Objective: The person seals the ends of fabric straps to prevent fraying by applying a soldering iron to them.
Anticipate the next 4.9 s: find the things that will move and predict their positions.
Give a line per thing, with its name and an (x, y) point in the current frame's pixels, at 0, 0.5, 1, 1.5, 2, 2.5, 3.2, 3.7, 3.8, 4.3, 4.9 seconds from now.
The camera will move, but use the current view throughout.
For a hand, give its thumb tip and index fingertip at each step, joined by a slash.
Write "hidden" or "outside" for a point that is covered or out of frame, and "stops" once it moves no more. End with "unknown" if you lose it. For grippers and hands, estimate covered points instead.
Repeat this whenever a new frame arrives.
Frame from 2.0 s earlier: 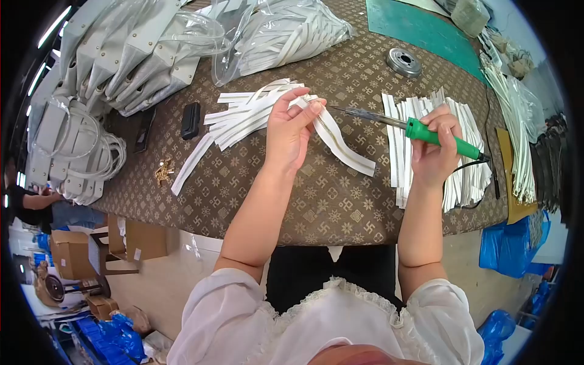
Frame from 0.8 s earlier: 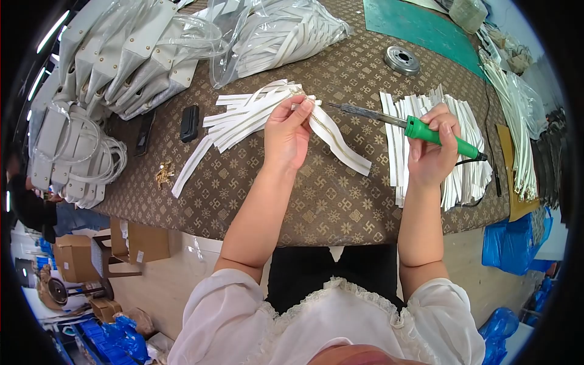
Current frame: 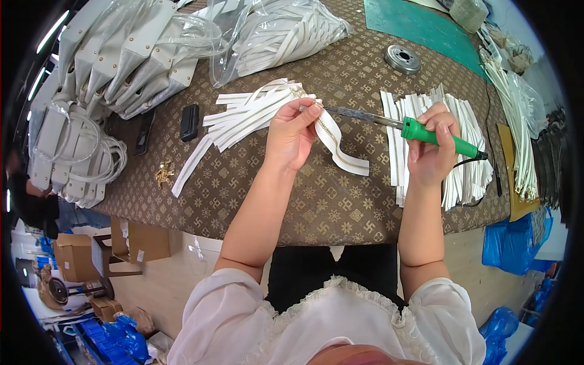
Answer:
green soldering iron: (412, 129) (423, 115) (375, 123) (376, 125) (373, 129) (372, 127) (375, 125) (381, 124) (382, 124) (380, 124) (377, 136)
white zipper strap: (331, 141) (331, 137) (338, 151) (351, 159) (347, 154) (341, 155) (337, 157) (338, 155) (341, 155) (338, 159) (334, 170)
left hand: (314, 107)/(311, 100) (315, 103)/(306, 92) (351, 133)/(339, 111) (362, 145)/(349, 111) (343, 132)/(351, 126) (340, 129)/(346, 121) (342, 129)/(343, 120) (342, 119)/(339, 107) (345, 122)/(343, 113) (348, 129)/(347, 127) (346, 142)/(345, 141)
right hand: (448, 125)/(432, 130) (453, 119)/(442, 120) (360, 133)/(361, 129) (361, 133)/(362, 129) (359, 139)/(359, 133) (353, 133)/(357, 133) (353, 129)/(360, 129) (363, 127)/(368, 126) (363, 127)/(368, 126) (362, 127)/(366, 125) (361, 143)/(364, 138)

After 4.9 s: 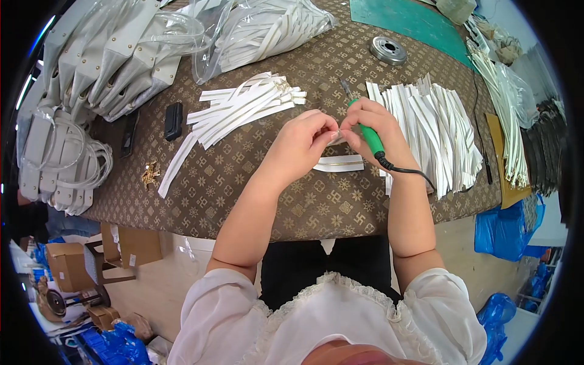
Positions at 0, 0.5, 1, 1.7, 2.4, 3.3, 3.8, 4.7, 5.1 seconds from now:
green soldering iron: (364, 126) (382, 113) (375, 111) (362, 121) (418, 113) (403, 117) (414, 111) (411, 105) (410, 106)
white zipper strap: (321, 162) (313, 138) (322, 120) (287, 118) (301, 113) (308, 119) (298, 111) (278, 113) (278, 115)
left hand: (333, 133)/(331, 132) (315, 131)/(317, 120) (359, 148)/(369, 138) (329, 116)/(315, 97) (335, 141)/(328, 125) (339, 162)/(334, 141) (333, 150)/(327, 132) (326, 117)/(316, 117) (326, 118)/(317, 116)
right hand: (348, 134)/(351, 129) (366, 121)/(371, 119) (359, 116)/(363, 113) (345, 119)/(345, 113) (434, 88)/(427, 98) (412, 91)/(406, 102) (427, 88)/(420, 96) (435, 88)/(425, 94) (435, 88)/(425, 94)

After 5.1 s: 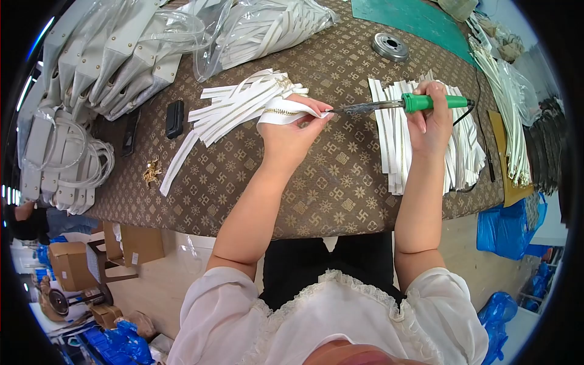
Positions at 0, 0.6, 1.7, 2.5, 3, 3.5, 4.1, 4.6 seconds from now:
green soldering iron: (413, 102) (413, 103) (414, 103) (445, 95) (446, 95) (456, 100) (441, 98) (370, 113)
white zipper strap: (279, 111) (279, 111) (280, 114) (228, 99) stops
white zipper strap: (380, 126) (380, 126) (380, 126) (380, 126) (380, 126) (380, 126) (356, 145) (342, 168)
left hand: (328, 115)/(319, 113) (328, 114)/(319, 112) (325, 115)/(317, 117) (304, 94)/(311, 94) unknown
right hand: (438, 84)/(428, 90) (437, 85)/(429, 91) (436, 85)/(429, 91) (465, 92)/(456, 97) (467, 95)/(456, 96) (475, 104)/(465, 103) (431, 81)/(428, 76) (353, 117)/(351, 109)

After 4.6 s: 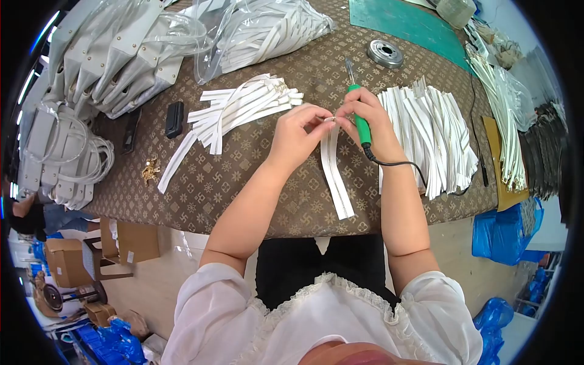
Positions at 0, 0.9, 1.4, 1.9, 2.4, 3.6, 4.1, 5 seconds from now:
green soldering iron: (360, 117) (358, 119) (357, 117) (352, 114) (351, 120) (352, 121) (354, 118) (399, 114)
white zipper strap: (332, 169) (325, 171) (324, 173) (333, 164) (331, 162) (342, 162) (336, 162) (316, 145)
left hand: (329, 124)/(328, 116) (329, 128)/(326, 126) (329, 132)/(329, 127) (324, 119)/(325, 114) (317, 116)/(319, 111) (328, 119)/(327, 117) (328, 120)/(315, 101) (298, 103)/(282, 94)
right hand: (344, 121)/(342, 112) (339, 130)/(340, 123) (338, 128)/(341, 120) (331, 117)/(337, 113) (336, 121)/(335, 113) (337, 124)/(339, 119) (337, 123)/(338, 118) (435, 105)/(418, 112)

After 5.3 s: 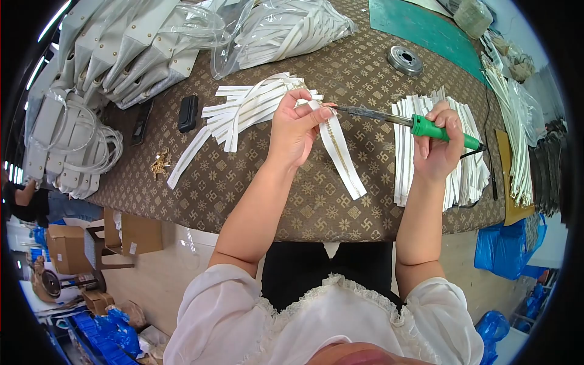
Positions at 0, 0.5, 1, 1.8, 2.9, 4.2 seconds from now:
green soldering iron: (422, 125) (416, 127) (419, 128) (415, 127) (418, 127) (373, 128)
white zipper strap: (338, 151) (337, 149) (339, 149) (334, 145) (335, 143) (350, 156)
left hand: (324, 109)/(307, 97) (323, 105)/(304, 94) (322, 104)/(303, 92) (315, 99)/(295, 90) (316, 100)/(297, 85) (344, 124)/(328, 96)
right hand: (457, 120)/(441, 125) (451, 125)/(434, 130) (456, 126)/(439, 133) (450, 124)/(435, 130) (455, 126)/(438, 130) (359, 131)/(358, 128)

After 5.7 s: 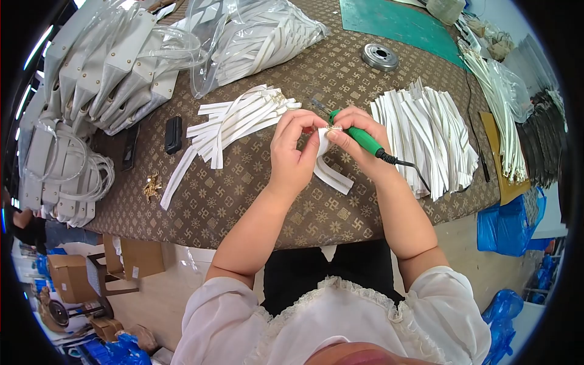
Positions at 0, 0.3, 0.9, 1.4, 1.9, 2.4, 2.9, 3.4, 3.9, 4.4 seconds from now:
green soldering iron: (350, 130) (351, 128) (359, 124) (357, 126) (377, 116) (355, 132) (356, 136) (373, 127) (368, 121) (354, 125)
white zipper strap: (321, 166) (320, 165) (333, 161) (333, 163) (313, 167) (318, 175) (322, 178) (312, 162) (317, 131) (291, 129)
left hand: (319, 132)/(323, 125) (317, 132)/(320, 124) (322, 127)/(316, 114) (329, 135)/(326, 127) (322, 135)/(320, 130) (328, 143)/(326, 138) (326, 145)/(327, 142) (324, 146)/(326, 133) (343, 169)/(348, 168) (326, 133)/(308, 101)
right hand: (331, 136)/(336, 134) (331, 136)/(337, 132) (343, 129)/(346, 127) (341, 130)/(344, 129) (357, 116)/(357, 110) (337, 142)/(342, 135) (345, 145)/(346, 139) (358, 137)/(362, 130) (351, 125)/(356, 123) (339, 127)/(341, 126)

